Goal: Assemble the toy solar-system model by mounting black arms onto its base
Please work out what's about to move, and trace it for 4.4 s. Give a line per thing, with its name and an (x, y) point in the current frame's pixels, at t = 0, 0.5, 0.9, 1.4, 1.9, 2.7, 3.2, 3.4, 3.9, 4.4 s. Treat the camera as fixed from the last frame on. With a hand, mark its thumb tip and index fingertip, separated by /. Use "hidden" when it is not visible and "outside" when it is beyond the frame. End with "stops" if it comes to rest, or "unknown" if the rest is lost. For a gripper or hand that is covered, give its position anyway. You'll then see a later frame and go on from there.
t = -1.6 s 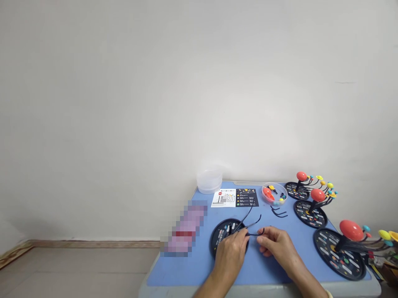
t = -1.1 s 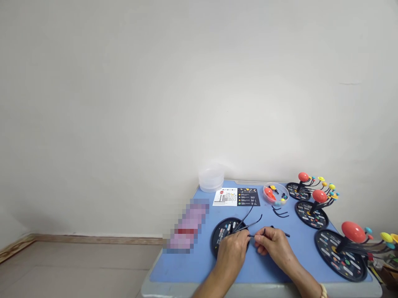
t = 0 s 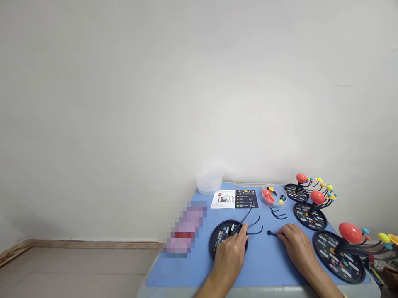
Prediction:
short black connector arm with ring: (275, 234) (256, 230) (235, 228) stops
left hand: (245, 235)/(249, 225) (226, 231)/(225, 220) (231, 230)/(232, 224) (233, 228)/(234, 226) (233, 230)/(234, 226) (234, 226)/(236, 220) (234, 228)/(236, 220) (234, 228)/(235, 224) (235, 228)/(234, 228) (235, 227)/(236, 225)
right hand: (281, 231)/(280, 239) (266, 233)/(260, 235) (244, 226)/(239, 232) (248, 226)/(242, 232) (248, 224)/(243, 234) (248, 224)/(243, 231) (251, 226)/(246, 234) (251, 226)/(246, 234) (250, 224)/(243, 230) (250, 227)/(242, 232)

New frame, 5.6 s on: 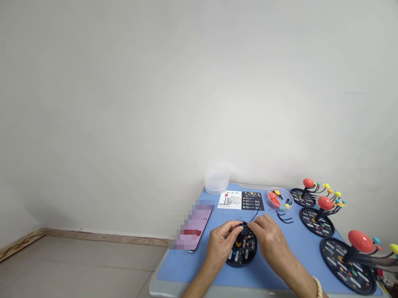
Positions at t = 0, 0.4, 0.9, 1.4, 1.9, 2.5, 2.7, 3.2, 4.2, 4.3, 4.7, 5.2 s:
right hand: (256, 228)/(248, 231) (253, 227)/(248, 229) (255, 227)/(248, 230) (255, 229)/(249, 236) (255, 228)/(247, 225) (256, 231)/(244, 223) (256, 232)/(244, 224) (255, 229)/(243, 228) (253, 228)/(244, 228) (253, 227)/(244, 226) (251, 227)/(245, 232) (251, 228)/(245, 231)

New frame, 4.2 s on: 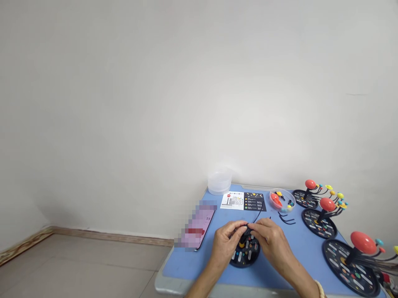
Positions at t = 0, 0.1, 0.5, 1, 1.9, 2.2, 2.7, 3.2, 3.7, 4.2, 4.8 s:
left hand: (244, 227)/(248, 223) (244, 227)/(248, 223) (244, 229)/(247, 227) (245, 230)/(247, 227) (245, 228)/(247, 228) (246, 231)/(246, 233) (245, 232)/(245, 238) stops

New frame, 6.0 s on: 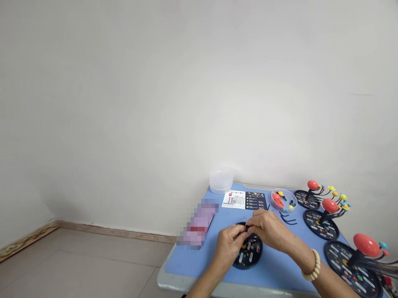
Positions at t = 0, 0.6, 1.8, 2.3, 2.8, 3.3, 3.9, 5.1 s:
short black connector arm with ring: (248, 228) (246, 229) (257, 234) stops
curved black rod: (288, 223) (288, 223) hidden (287, 222) (284, 234) (292, 244) (280, 257) (278, 245)
left hand: (248, 231)/(248, 240) (249, 233)/(249, 235) (251, 234)/(250, 233) (251, 234)/(250, 233) (249, 231)/(249, 226) (261, 249)/(267, 251) (274, 244)/(271, 253) (263, 238)/(267, 242)
right hand: (254, 225)/(251, 236) (252, 230)/(251, 241) (283, 227)/(274, 219) (296, 225)/(291, 228) (295, 233)/(290, 239) (302, 250)/(295, 252) (282, 261)/(276, 254) (275, 245)/(273, 248)

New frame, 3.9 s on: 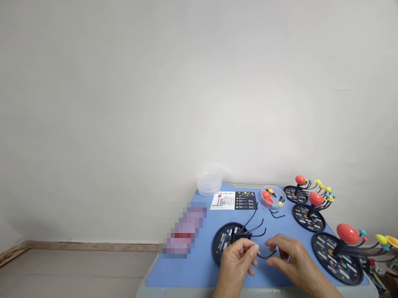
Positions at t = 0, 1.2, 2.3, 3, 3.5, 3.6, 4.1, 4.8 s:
curved black rod: (267, 257) (266, 245) (263, 249) (262, 267) (262, 247) (260, 243) (256, 240) (257, 239)
left hand: (260, 245)/(259, 253) (250, 239)/(255, 242) (260, 244)/(257, 248) (266, 253)/(265, 257) (246, 239)/(253, 234) (242, 240)/(250, 230) (238, 237)/(246, 231) (245, 238)/(250, 235)
right hand: (270, 261)/(264, 254) (261, 246)/(261, 248) (260, 253)/(258, 251) (269, 274)/(255, 272) (270, 245)/(265, 255) (269, 239)/(264, 251) (264, 237)/(261, 250) (266, 235)/(263, 250)

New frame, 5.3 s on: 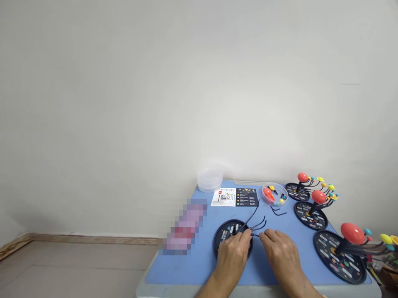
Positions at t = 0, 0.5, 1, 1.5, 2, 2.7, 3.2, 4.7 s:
black round model base with arms: (232, 239) (231, 239) (228, 240) (227, 240) (226, 241) (227, 240) (226, 242) (224, 242)
left hand: (246, 235)/(251, 233) (244, 235)/(251, 233) (244, 234)/(249, 241) (244, 234)/(248, 246) (245, 234)/(249, 230) (242, 234)/(248, 236) (244, 235)/(249, 245) (242, 235)/(246, 246)
right hand: (268, 235)/(261, 243) (268, 236)/(259, 238) (264, 236)/(255, 240) (262, 238)/(256, 248) (269, 238)/(265, 236) (252, 232)/(255, 236) (249, 233)/(254, 237) (248, 231)/(250, 239)

